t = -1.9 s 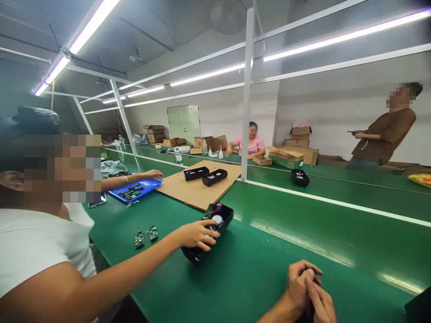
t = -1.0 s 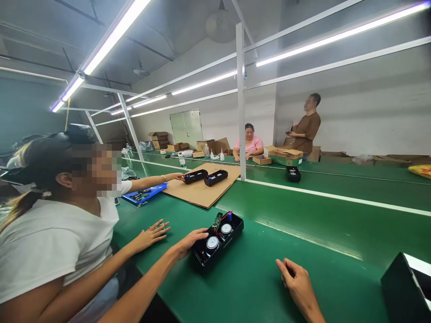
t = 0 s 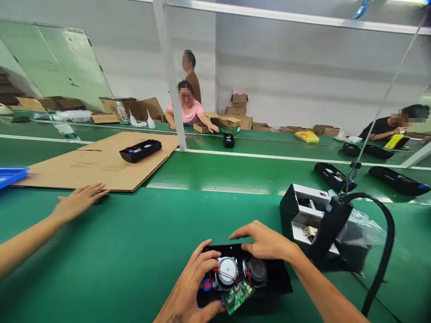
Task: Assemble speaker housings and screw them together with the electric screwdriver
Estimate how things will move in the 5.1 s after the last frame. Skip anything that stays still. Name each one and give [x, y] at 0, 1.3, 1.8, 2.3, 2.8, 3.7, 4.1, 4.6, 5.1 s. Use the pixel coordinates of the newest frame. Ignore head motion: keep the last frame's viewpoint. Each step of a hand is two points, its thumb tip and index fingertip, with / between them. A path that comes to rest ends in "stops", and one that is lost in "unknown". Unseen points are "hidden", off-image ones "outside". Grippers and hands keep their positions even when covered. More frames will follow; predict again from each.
black speaker housing: [244, 274] [246, 280] [248, 278] [245, 269] [241, 258] [244, 257] [246, 273] [246, 275] [251, 271]
black electric screwdriver: [330, 229] [330, 229] [330, 229] [330, 229] [330, 229] [330, 229] [330, 229] [338, 235] [392, 217]
green circuit board: [238, 295] hidden hidden hidden hidden hidden [244, 297] [241, 296] [257, 290]
left hand: [221, 302]/[221, 266] [209, 311]/[224, 302] [217, 303]/[227, 302] [229, 301]/[231, 291] [231, 283]/[219, 268] [234, 284]/[221, 272] [223, 299]/[222, 295] [224, 295]/[221, 294] [236, 293]/[233, 288]
right hand: [248, 246]/[229, 241] [243, 299]/[235, 302] [245, 314]/[230, 302] [246, 288]/[231, 290] [242, 270]/[235, 267] [237, 275]/[231, 268] [321, 243]/[337, 229] [310, 233]/[315, 230] [341, 206]/[357, 208]

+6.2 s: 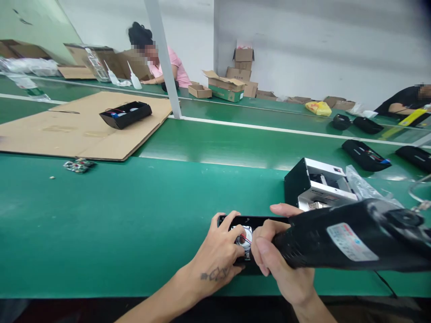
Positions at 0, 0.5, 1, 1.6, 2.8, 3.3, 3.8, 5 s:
black speaker housing: [253, 242] [250, 240] [258, 241] [260, 242] [261, 234] [277, 236] [267, 243] [262, 139]
black electric screwdriver: hidden hidden outside [376, 214] hidden [427, 263] [345, 199] [345, 199]
green circuit board: hidden hidden hidden hidden hidden [260, 256] [255, 263] hidden
left hand: [244, 264]/[243, 255] [242, 256]/[249, 254] [236, 260]/[236, 255] [272, 277]/[264, 252] [270, 253]/[265, 260] [225, 232]/[241, 235] [211, 233]/[214, 245] [251, 170]/[255, 172]

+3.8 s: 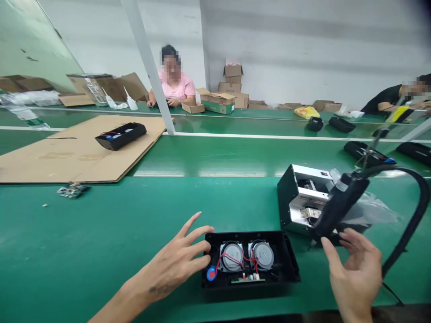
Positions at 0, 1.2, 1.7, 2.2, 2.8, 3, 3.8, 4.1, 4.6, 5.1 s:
black speaker housing: [249, 259] [249, 152] stops
black speaker housing: hidden hidden [112, 222] [112, 222] [179, 227] [223, 246] [235, 256] [235, 263] stops
green circuit board: hidden hidden hidden hidden hidden hidden [212, 267] [226, 263] [247, 240] [247, 241]
left hand: [201, 251]/[205, 263] [243, 181]/[247, 182] [209, 217]/[210, 205] [59, 225]/[101, 207] [193, 232]/[194, 238] [238, 257]/[237, 265] [215, 292]/[207, 233] [212, 319]/[208, 242] [219, 298]/[214, 251] [222, 300]/[214, 258]

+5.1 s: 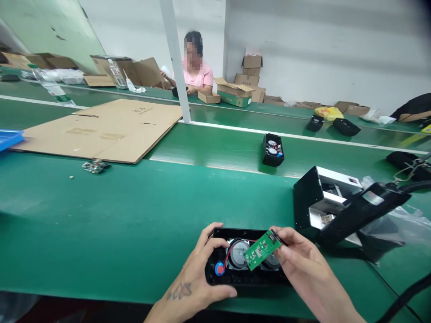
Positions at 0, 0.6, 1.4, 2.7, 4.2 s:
black speaker housing: [246, 257] [245, 257] [257, 257] [255, 241] [257, 259]
black electric screwdriver: [360, 212] [360, 212] [360, 212] [360, 212] [381, 229]
green circuit board: [267, 240] [267, 242] hidden hidden [251, 279]
left hand: [234, 293]/[227, 250] [233, 293]/[227, 251] [232, 284]/[241, 272] [246, 267]/[237, 253] [234, 279]/[232, 274]

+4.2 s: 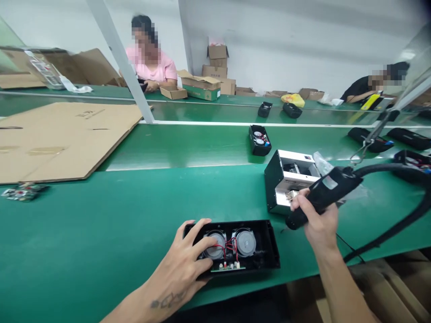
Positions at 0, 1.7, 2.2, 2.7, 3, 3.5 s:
black electric screwdriver: [323, 196] hidden [280, 232] [262, 237] [406, 175] [350, 208]
green circuit board: [228, 268] hidden hidden hidden [237, 259] hidden
left hand: [211, 274]/[207, 270] [230, 269]/[232, 254] [228, 266]/[230, 258] unknown

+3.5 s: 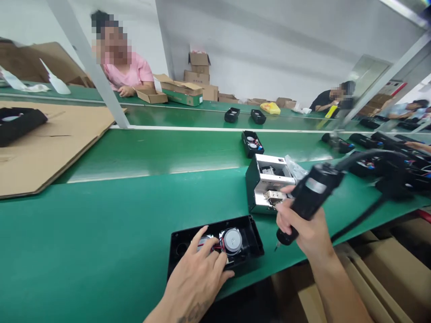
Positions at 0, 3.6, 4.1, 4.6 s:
black speaker housing: [217, 248] [212, 150] stops
black speaker housing: hidden [10, 271] [88, 253] [211, 246]
black electric screwdriver: [308, 202] hidden hidden [286, 187]
green circuit board: hidden hidden [83, 211] [184, 226]
left hand: [234, 272]/[223, 264] outside [51, 264]/[40, 269] [222, 251]/[212, 262]

